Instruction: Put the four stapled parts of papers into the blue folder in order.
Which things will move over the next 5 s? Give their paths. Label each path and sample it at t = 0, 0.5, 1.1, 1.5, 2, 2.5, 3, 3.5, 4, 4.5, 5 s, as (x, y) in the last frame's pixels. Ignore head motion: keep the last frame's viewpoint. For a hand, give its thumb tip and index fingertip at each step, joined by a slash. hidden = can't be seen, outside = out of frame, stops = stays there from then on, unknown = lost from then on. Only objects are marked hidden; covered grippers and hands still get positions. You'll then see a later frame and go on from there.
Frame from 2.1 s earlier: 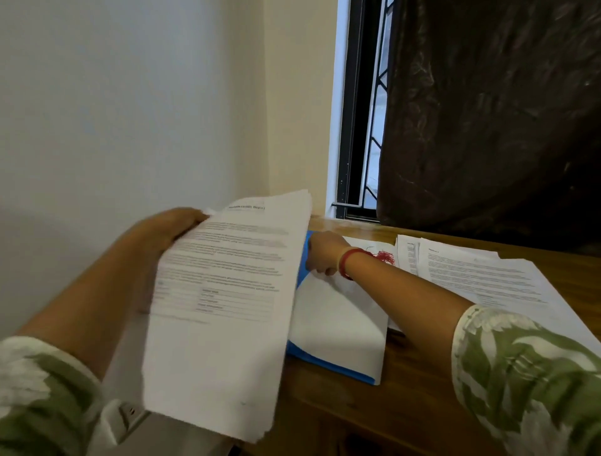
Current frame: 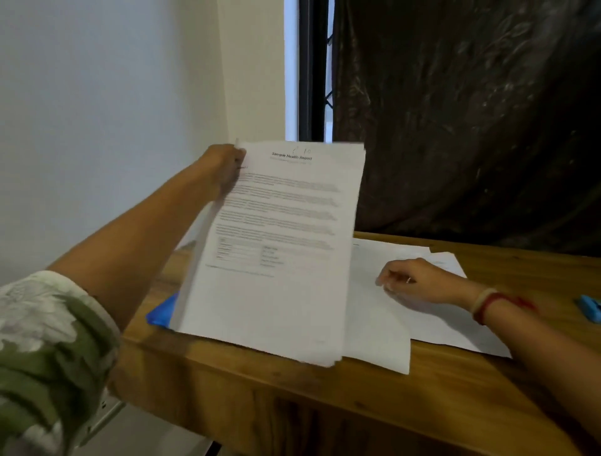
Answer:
blue plastic folder with white flap: (371, 315) (371, 315) (371, 315) (371, 315) (371, 315) (371, 315) (270, 303) (275, 306) (264, 305) (256, 297) (252, 298)
stapled papers with report title: hidden (349, 269) (352, 264) (350, 264) (355, 267) (382, 269) (431, 278) (359, 276) (345, 273) (320, 279) hidden
right hand: (387, 287)/(379, 291) (402, 247)/(379, 255) (384, 289)/(376, 266) (385, 274)/(380, 262) (387, 271)/(385, 261) (426, 271)/(423, 272) (475, 262)/(465, 263) (390, 259)/(390, 261) (377, 264)/(378, 262) (314, 282)/(308, 275) (293, 287)/(283, 285)

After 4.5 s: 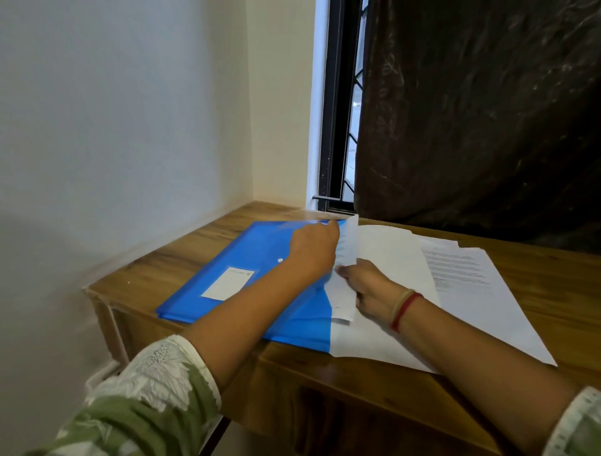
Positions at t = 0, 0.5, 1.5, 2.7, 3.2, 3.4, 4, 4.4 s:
blue plastic folder with white flap: (277, 282) (273, 283) (272, 282) (257, 266) stops
stapled printed papers: (474, 291) (474, 291) (474, 291) (474, 291) (475, 282) (472, 281) (465, 280) (473, 266)
left hand: (322, 241)/(326, 219) (322, 237)/(326, 212) (317, 238)/(323, 217) (351, 224)/(349, 223) (399, 247)/(385, 233) (396, 246)/(385, 242) (396, 237)/(393, 231) (407, 215)/(412, 213)
right hand: (338, 271)/(332, 264) (315, 274)/(305, 272) (309, 268)/(300, 268) (499, 274)/(508, 284) (483, 274)/(495, 283) (484, 275)/(496, 281) (483, 273)/(497, 274) (499, 258)/(511, 260)

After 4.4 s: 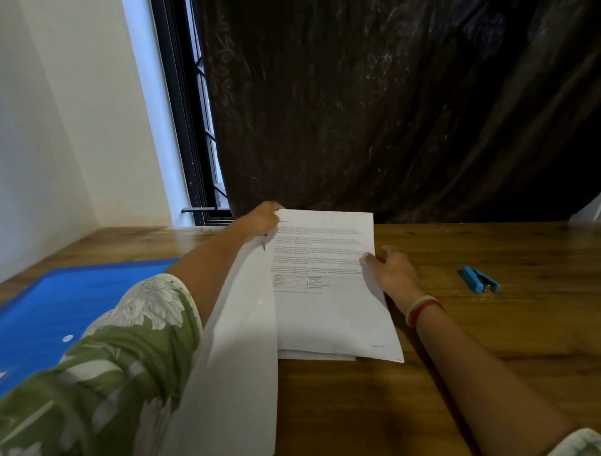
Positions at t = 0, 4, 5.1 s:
blue plastic folder with white flap: (89, 315) (97, 385) (113, 380)
stapled printed papers: (327, 280) (140, 344) (73, 374)
left hand: (279, 219)/(285, 215) (124, 290)/(100, 319) (120, 291)/(96, 292)
right hand: (365, 250)/(377, 248) (249, 281)/(240, 298) (141, 332)/(136, 312)

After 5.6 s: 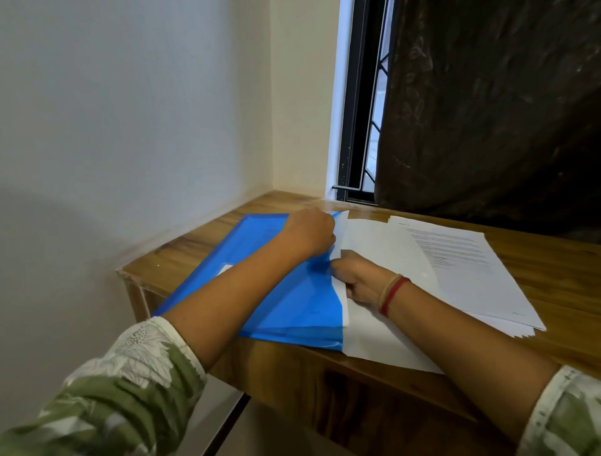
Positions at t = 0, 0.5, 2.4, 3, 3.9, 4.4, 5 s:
blue plastic folder with white flap: (291, 287) (287, 284) (300, 243) (300, 243) (300, 243) (300, 243) (278, 288)
stapled printed papers: (338, 263) (327, 279) hidden hidden hidden hidden hidden
stapled printed papers: (470, 273) (470, 273) (455, 268) (459, 258) (597, 216) (554, 237) (471, 274)
left hand: (326, 224)/(315, 227) (319, 217)/(313, 219) (398, 213)/(387, 216) (420, 195)/(415, 199) (504, 141)/(509, 148) (475, 144)/(470, 151) (341, 219)/(329, 226)
right hand: (321, 273)/(316, 267) (313, 263)/(309, 259) (483, 263)/(496, 261) (486, 261)/(496, 259) outside outside/(584, 211) (501, 259)/(485, 257)

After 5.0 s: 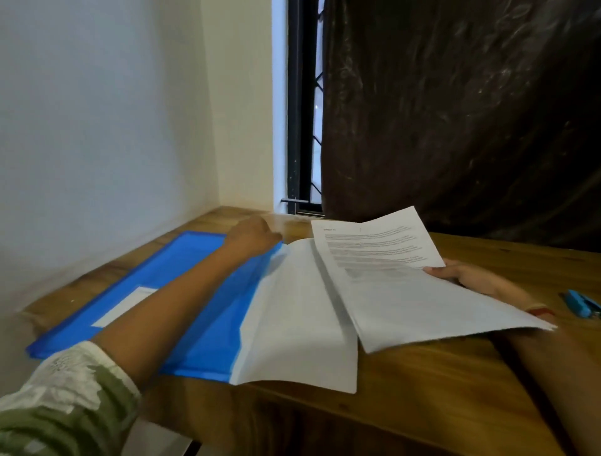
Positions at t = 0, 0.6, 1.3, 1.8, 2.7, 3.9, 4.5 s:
blue plastic folder with white flap: (207, 315) (195, 317) (187, 321) (173, 325) (152, 315) (170, 310) (251, 255)
stapled printed papers: (399, 282) (393, 326) (323, 284) (300, 280) (255, 288) hidden hidden
left hand: (280, 235)/(269, 242) (242, 259)/(228, 276) (248, 257)/(231, 266) (230, 288)/(247, 269) (236, 275)/(241, 271) (259, 285)/(253, 286) (332, 234)/(325, 232)
right hand: (423, 266)/(415, 264) (390, 294)/(372, 286) (331, 254)/(327, 245) (328, 259)/(328, 252) (241, 279)/(246, 269) (312, 251)/(310, 252) (398, 270)/(397, 267)

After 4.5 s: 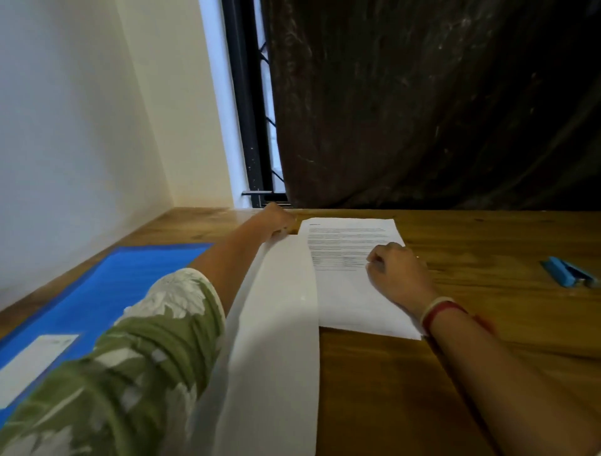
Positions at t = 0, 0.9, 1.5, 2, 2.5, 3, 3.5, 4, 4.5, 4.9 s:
blue plastic folder with white flap: (131, 296) (131, 296) (131, 296) (131, 296) (131, 296) (131, 296) (91, 399) (138, 388) (163, 380) (171, 382)
stapled printed papers: (355, 273) (357, 263) (387, 175) (428, 112) (382, 179) (355, 187) (320, 265) (356, 279) (353, 318) (361, 333)
left hand: (295, 228)/(289, 226) (318, 201)/(320, 206) (311, 106)/(320, 115) (317, 29)/(338, 38) (308, 172)/(319, 170) (280, 164)/(290, 180) (210, 311)/(181, 291) (225, 264)/(216, 288) (239, 261)/(228, 281) (259, 255)/(242, 268)
right hand: (370, 259)/(370, 256) (371, 256)/(369, 251) (420, 192)/(425, 183) (459, 167)/(454, 156) (403, 206)/(406, 193) (392, 194)/(383, 192) (368, 254)/(367, 265) (408, 259)/(397, 271) (392, 277)/(380, 286) (399, 284)/(386, 288)

